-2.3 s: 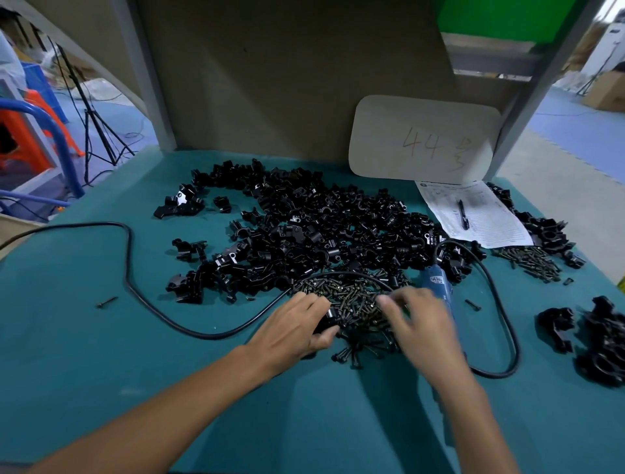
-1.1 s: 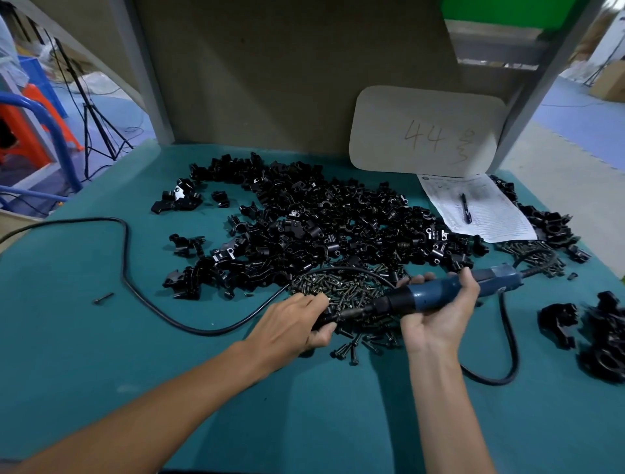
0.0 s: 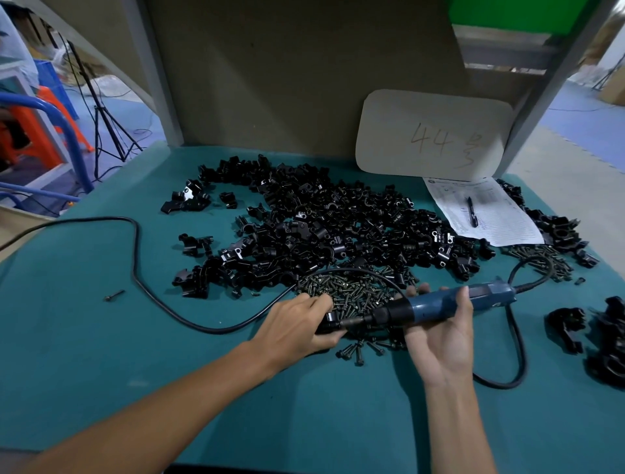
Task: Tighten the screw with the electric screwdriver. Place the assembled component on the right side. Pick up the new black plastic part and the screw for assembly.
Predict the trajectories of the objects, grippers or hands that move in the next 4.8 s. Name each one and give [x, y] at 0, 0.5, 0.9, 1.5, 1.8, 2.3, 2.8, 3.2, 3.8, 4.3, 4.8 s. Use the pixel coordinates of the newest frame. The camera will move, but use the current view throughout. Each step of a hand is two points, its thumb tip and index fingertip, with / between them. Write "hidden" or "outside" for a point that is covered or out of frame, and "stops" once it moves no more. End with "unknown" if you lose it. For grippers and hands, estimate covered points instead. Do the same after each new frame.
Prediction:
blue electric screwdriver: [428, 307] [425, 307] [424, 305] [437, 289] [453, 329] [448, 345] stops
assembled black plastic clamp: [326, 324] [326, 323] [325, 324] [309, 321] [332, 300] [498, 316] outside outside stops
black plastic clamp body: hidden hidden hidden hidden hidden hidden [259, 255] [258, 242] [287, 239] [325, 273] [323, 290]
small black plastic ring piece: hidden hidden hidden hidden hidden hidden hidden [462, 266] [494, 255] [397, 318] [373, 305]
left hand: [340, 329]/[321, 317] [341, 327]/[321, 319] [340, 329]/[321, 318] [331, 323]/[311, 324] [352, 301]/[331, 294] [410, 307]/[390, 264] [278, 257]/[252, 248] [271, 241]/[257, 238] [298, 222]/[293, 220] [342, 285]/[337, 264] [341, 288]/[329, 272]
right hand: [459, 284]/[440, 290] [457, 284]/[438, 290] [458, 283]/[435, 283] [450, 268]/[446, 264] [426, 316]/[446, 315] [459, 301]/[463, 292] [608, 404]/outside [455, 276]/[457, 263] [491, 260]/[485, 254] [401, 294]/[384, 294] [387, 302]/[383, 293]

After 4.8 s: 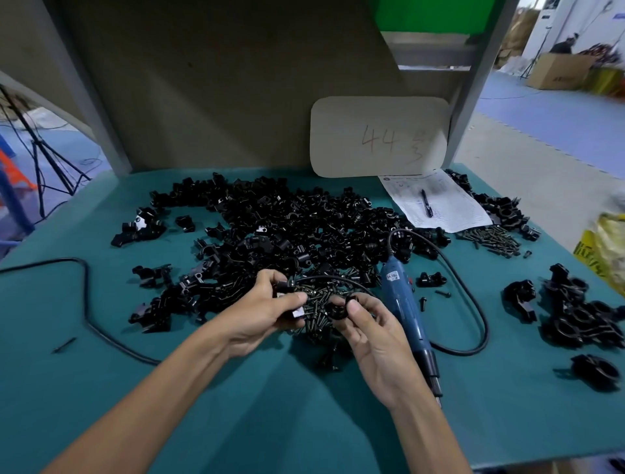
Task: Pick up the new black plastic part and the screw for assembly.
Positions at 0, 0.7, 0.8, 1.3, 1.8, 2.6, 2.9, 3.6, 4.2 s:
black plastic clamp body: [288, 302] [301, 300] [301, 298] [302, 299] [306, 299] [305, 300] [295, 296] [295, 302] [296, 305]
small black plastic ring piece: [338, 310] [323, 294] [322, 293] [323, 288] [322, 288] [321, 289] [303, 285] [302, 295] [302, 297]
left hand: [305, 297]/[292, 283] [319, 303]/[322, 285] [319, 297]/[318, 276] [323, 297]/[323, 273] [326, 301]/[325, 276] [325, 301]/[326, 277] [307, 294]/[302, 274] [303, 305]/[298, 283] [304, 308]/[302, 287]
right hand: [349, 305]/[347, 296] [325, 296]/[319, 283] [329, 293]/[317, 279] [329, 291]/[325, 284] [328, 293]/[327, 293] [327, 293]/[326, 291] [327, 315]/[324, 311] [325, 298]/[318, 299] [310, 292]/[307, 294]

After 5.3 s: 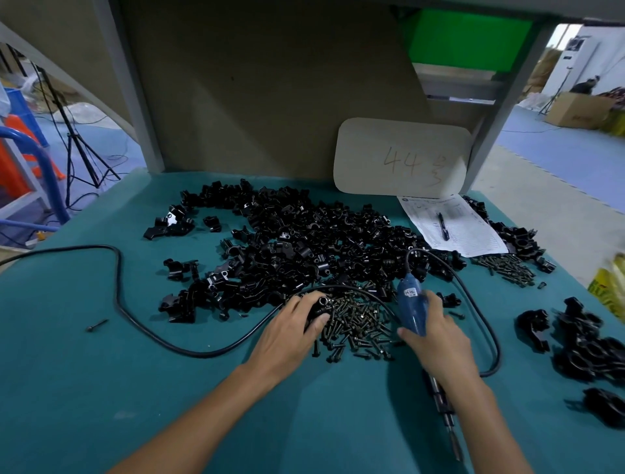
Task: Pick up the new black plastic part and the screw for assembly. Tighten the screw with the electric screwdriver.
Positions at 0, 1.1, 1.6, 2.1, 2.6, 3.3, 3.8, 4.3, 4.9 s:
blue electric screwdriver: [427, 352] hidden [422, 305] [413, 308] stops
black plastic clamp body: [316, 312] [324, 321] stops
small black plastic ring piece: [323, 303] [332, 313] [331, 316] stops
left hand: [326, 313]/[324, 293] [333, 322]/[331, 301] [336, 325]/[332, 307] [333, 323]/[328, 306] [333, 323]/[327, 305] [331, 323]/[326, 304] [330, 324]/[326, 304] stops

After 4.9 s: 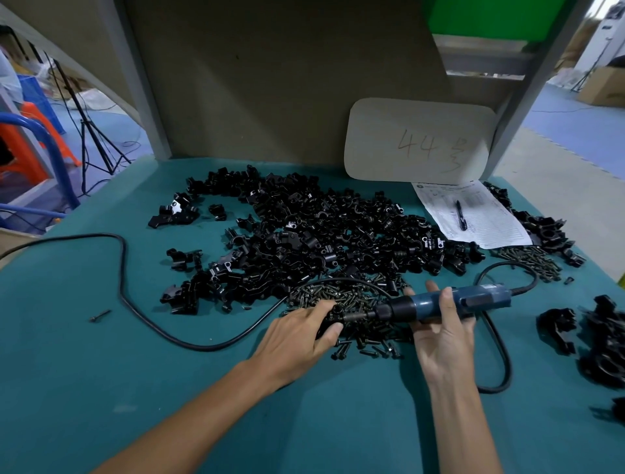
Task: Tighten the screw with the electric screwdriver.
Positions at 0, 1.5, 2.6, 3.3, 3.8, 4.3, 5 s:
blue electric screwdriver: [430, 306] [437, 308] [447, 315] [447, 309] [446, 305] [446, 314] [445, 315]
right hand: [439, 291]/[455, 291] [453, 292]/[452, 290] [500, 291]/[487, 291] unknown

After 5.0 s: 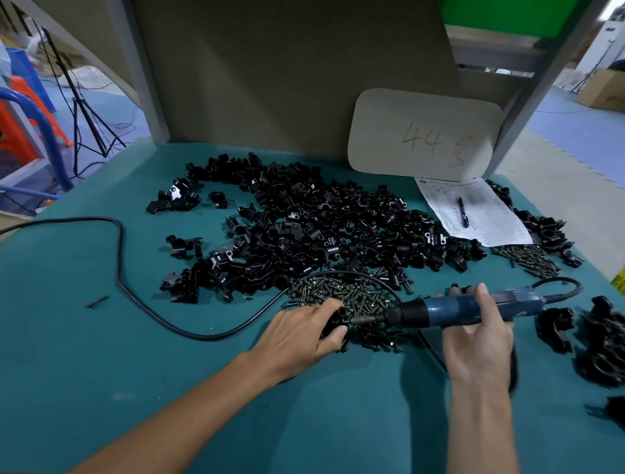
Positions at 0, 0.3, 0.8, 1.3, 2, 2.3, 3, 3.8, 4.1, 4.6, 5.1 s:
blue electric screwdriver: [448, 311] [448, 309] [446, 304] [472, 312] [445, 333] [445, 333] hidden hidden hidden hidden hidden
black plastic clamp body: [333, 322] [333, 323] [331, 319] [330, 315] [335, 302] [349, 277] [342, 260] [340, 263] [338, 264] [341, 266] [348, 268]
small black plastic ring piece: [342, 314] [341, 315] [339, 312] [337, 309] [346, 294] [366, 266] [383, 242] [381, 243] [378, 243] [380, 246] [380, 251]
dark metal screw: [349, 321] [348, 322] [346, 318] [348, 311] [352, 300] [374, 277] [392, 256] [394, 256] [389, 257] [389, 258] hidden
left hand: [344, 325]/[336, 308] [343, 325]/[336, 309] [341, 322]/[332, 310] [341, 319]/[333, 308] [348, 308]/[340, 290] [364, 286]/[354, 267] [376, 269]/[379, 230] [374, 271]/[382, 231] [370, 271]/[376, 227] [374, 271]/[377, 220] [379, 274]/[383, 241]
right hand: [474, 285]/[487, 284] [476, 282]/[482, 286] [461, 283]/[481, 295] [462, 275]/[488, 275] [356, 297]/[349, 294] [376, 285]/[373, 269] [396, 261]/[395, 243] [415, 257]/[396, 240] [412, 255]/[391, 251] [402, 253]/[385, 259] [399, 246]/[380, 264]

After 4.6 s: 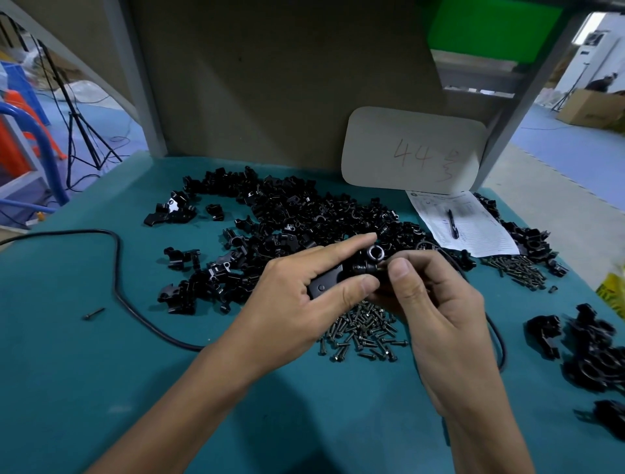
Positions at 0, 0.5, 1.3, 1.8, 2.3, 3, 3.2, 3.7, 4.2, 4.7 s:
blue electric screwdriver: hidden hidden [435, 345] [469, 302] [439, 300] [425, 295] [424, 293] [421, 295] [419, 297] [414, 296]
black plastic clamp body: [338, 275] [344, 277] [324, 289] [321, 319] [326, 327] stops
small black plastic ring piece: [374, 256] [374, 261] [341, 277] [334, 310] [339, 316] [334, 315] [333, 314] stops
left hand: [369, 280]/[371, 232] [374, 282]/[377, 252] [344, 293]/[340, 267] [337, 320]/[332, 296] [341, 329]/[333, 304] [336, 329]/[327, 304] [334, 328]/[326, 304] [335, 329]/[327, 306] stops
right hand: [395, 262]/[379, 268] [392, 256]/[375, 273] [409, 287]/[427, 277] [466, 274]/[458, 281] [464, 267]/[443, 279] [441, 265]/[428, 276] [441, 264]/[428, 274] [439, 267]/[423, 277] stops

